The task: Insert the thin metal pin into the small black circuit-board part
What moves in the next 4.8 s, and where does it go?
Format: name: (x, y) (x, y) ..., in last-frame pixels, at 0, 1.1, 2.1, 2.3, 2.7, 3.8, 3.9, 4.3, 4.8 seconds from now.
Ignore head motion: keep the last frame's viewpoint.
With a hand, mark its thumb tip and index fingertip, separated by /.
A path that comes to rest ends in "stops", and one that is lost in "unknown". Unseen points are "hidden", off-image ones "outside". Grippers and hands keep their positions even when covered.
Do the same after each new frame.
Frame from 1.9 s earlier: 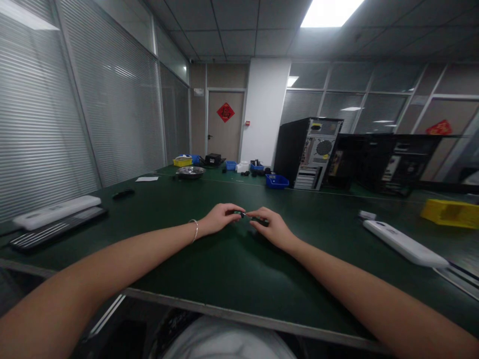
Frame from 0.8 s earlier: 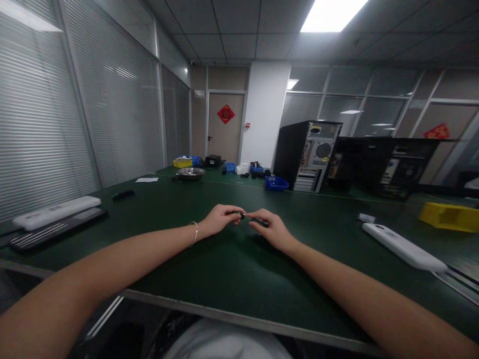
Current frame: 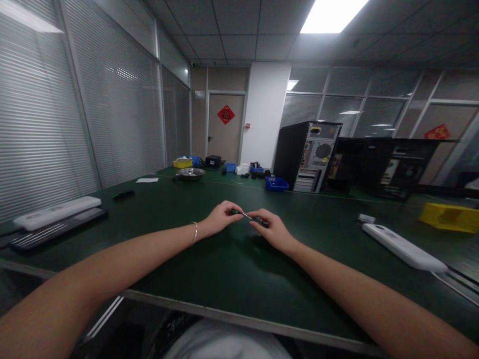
small black plastic housing: (236, 212) (239, 214) (240, 215) (239, 213) (239, 214) (237, 230) (238, 233) (237, 229) (238, 223)
left hand: (242, 217)/(244, 214) (242, 215)/(244, 210) (243, 221)/(242, 212) (243, 218)/(246, 211) (242, 219)/(246, 213) (245, 228)/(246, 234) (247, 234)/(249, 239) (248, 241)/(247, 232) (237, 233)/(242, 219)
right hand: (252, 223)/(246, 216) (250, 224)/(245, 218) (253, 220)/(247, 212) (253, 223)/(246, 215) (254, 225)/(245, 216) (255, 221)/(248, 212) (254, 221)/(248, 213) (253, 221)/(249, 217) (249, 242)/(250, 229)

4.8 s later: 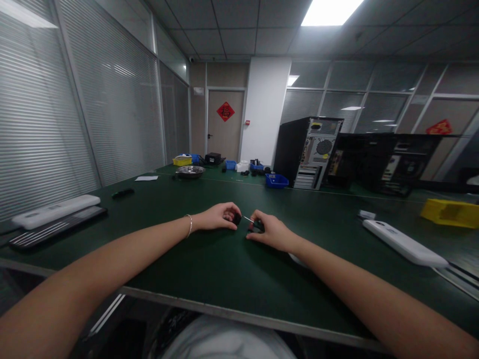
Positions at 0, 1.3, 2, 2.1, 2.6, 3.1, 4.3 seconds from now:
small black plastic housing: (237, 220) (243, 219) (240, 209) (228, 198) (174, 179) (208, 189) (239, 206)
left hand: (237, 230)/(242, 216) (246, 232)/(247, 215) (243, 208)/(248, 206) (230, 194)/(235, 193) (174, 176)/(177, 175) (208, 192)/(213, 186) (243, 210)/(247, 205)
right hand: (249, 239)/(250, 226) (249, 225)/(250, 217) (249, 223)/(250, 217) (250, 222)/(253, 217) (251, 226)/(252, 220) (252, 223)/(251, 217) (253, 219)/(247, 211)

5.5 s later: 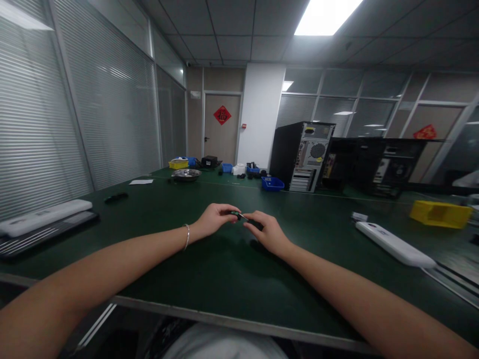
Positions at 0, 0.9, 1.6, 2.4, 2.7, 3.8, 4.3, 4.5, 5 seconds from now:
green-handled screwdriver: (254, 223) (255, 223) (254, 221) (252, 224) (255, 219) (256, 219) (256, 212) stops
left hand: (237, 220)/(243, 214) (238, 220)/(243, 214) (240, 220)/(243, 212) (242, 222)/(248, 211) (238, 216)/(240, 207) (237, 214)/(242, 209) (240, 207)/(244, 204) (240, 206)/(244, 204) (237, 213)/(239, 211)
right hand: (246, 225)/(241, 217) (245, 226)/(240, 218) (247, 224)/(241, 217) (244, 225)/(235, 217) (248, 220)/(241, 210) (246, 217)/(238, 209) (247, 209)/(241, 205) stops

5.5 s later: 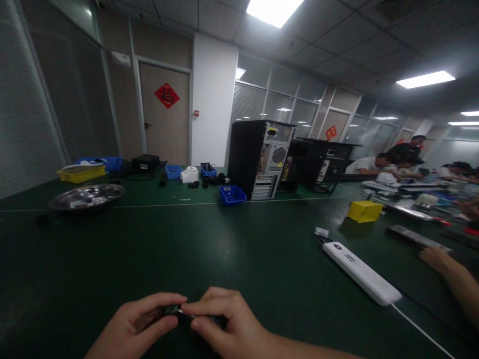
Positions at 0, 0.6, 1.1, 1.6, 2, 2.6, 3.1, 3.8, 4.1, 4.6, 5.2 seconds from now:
green-handled screwdriver: (210, 320) (206, 319) (217, 292) (217, 292) (213, 299) (216, 304) (223, 313) (221, 341) (236, 311) (228, 317) (225, 327)
small black plastic housing: (174, 312) (170, 312) (181, 308) (171, 287) (189, 356) outside outside outside (195, 326) (195, 333) (201, 326)
tiny green circuit board: (171, 310) (169, 310) (179, 306) (169, 283) (192, 352) outside outside (208, 354) (209, 320) (200, 330) hidden
left hand: (180, 318)/(186, 303) (178, 316)/(181, 305) (189, 320)/(191, 300) (177, 289)/(175, 280) outside/(209, 341) outside/(217, 348) outside/(209, 356) outside/(211, 346) (199, 356)/(203, 306) outside/(206, 316) (202, 334)/(209, 305)
right hand: (193, 327)/(179, 308) (195, 322)/(181, 306) (203, 298)/(197, 282) (205, 302)/(204, 292) (202, 308)/(200, 299) (206, 317)/(202, 308) (215, 323)/(210, 314) outside/(211, 349) (213, 329)/(218, 316) (209, 338)/(216, 325) (203, 347)/(212, 333)

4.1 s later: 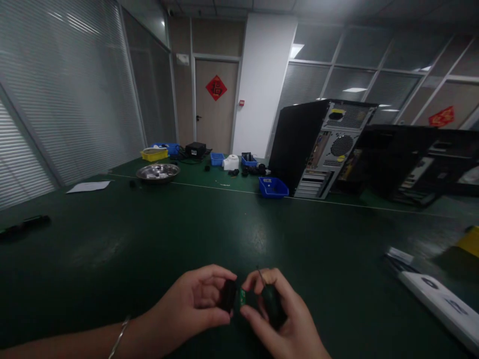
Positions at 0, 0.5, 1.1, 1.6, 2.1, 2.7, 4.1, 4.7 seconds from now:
green-handled screwdriver: (271, 301) (262, 303) (258, 311) (259, 309) (261, 297) (252, 281) (245, 298) (244, 300)
small black plastic housing: (228, 296) (229, 303) (235, 299) (216, 261) (154, 200) (218, 284) (217, 281) (218, 286)
tiny green circuit board: (242, 297) (234, 303) hidden hidden hidden (215, 282) (215, 278) (217, 283)
left hand: (231, 324)/(237, 283) (237, 341)/(240, 293) (235, 306)/(243, 284) (218, 259)/(225, 250) (151, 200)/(158, 195) (223, 294)/(235, 279) (220, 287)/(230, 280) (223, 293)/(232, 288)
right hand: (245, 307)/(251, 297) (241, 313)/(249, 305) (234, 318)/(244, 310) (238, 315)/(245, 307) (246, 301)/(244, 295) (248, 284)/(243, 267) (241, 304)/(227, 289) (240, 308)/(226, 292)

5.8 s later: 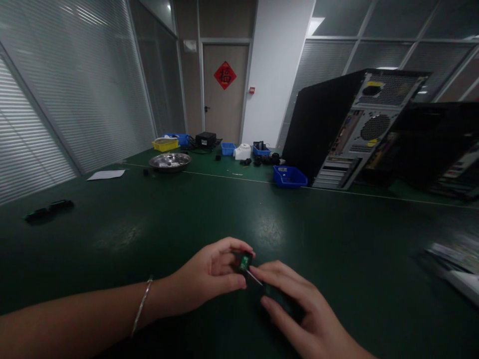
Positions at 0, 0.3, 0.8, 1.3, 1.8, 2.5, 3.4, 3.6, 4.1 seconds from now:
green-handled screwdriver: (272, 293) (271, 289) (273, 292) (271, 288) (278, 277) (274, 300) (290, 295) stops
small black plastic housing: (244, 262) (236, 260) (240, 269) (243, 270) (239, 306) (239, 320) (251, 290) (251, 293) (253, 286)
tiny green circuit board: (245, 262) (234, 258) (239, 267) (241, 268) (246, 292) (253, 329) (262, 291) stops
left hand: (247, 286)/(254, 255) (242, 271)/(253, 256) (242, 275)/(253, 263) (245, 280)/(251, 265) (249, 308)/(258, 315) outside/(248, 310) (252, 318)/(259, 278) (257, 330)/(261, 281) (258, 319)/(266, 274)
right hand: (267, 300)/(249, 272) (269, 298)/(253, 271) (268, 297)/(251, 277) (267, 296)/(253, 276) (273, 284)/(262, 264) (266, 315)/(259, 301) (269, 303)/(274, 295) (269, 309)/(271, 301) (271, 304)/(276, 299)

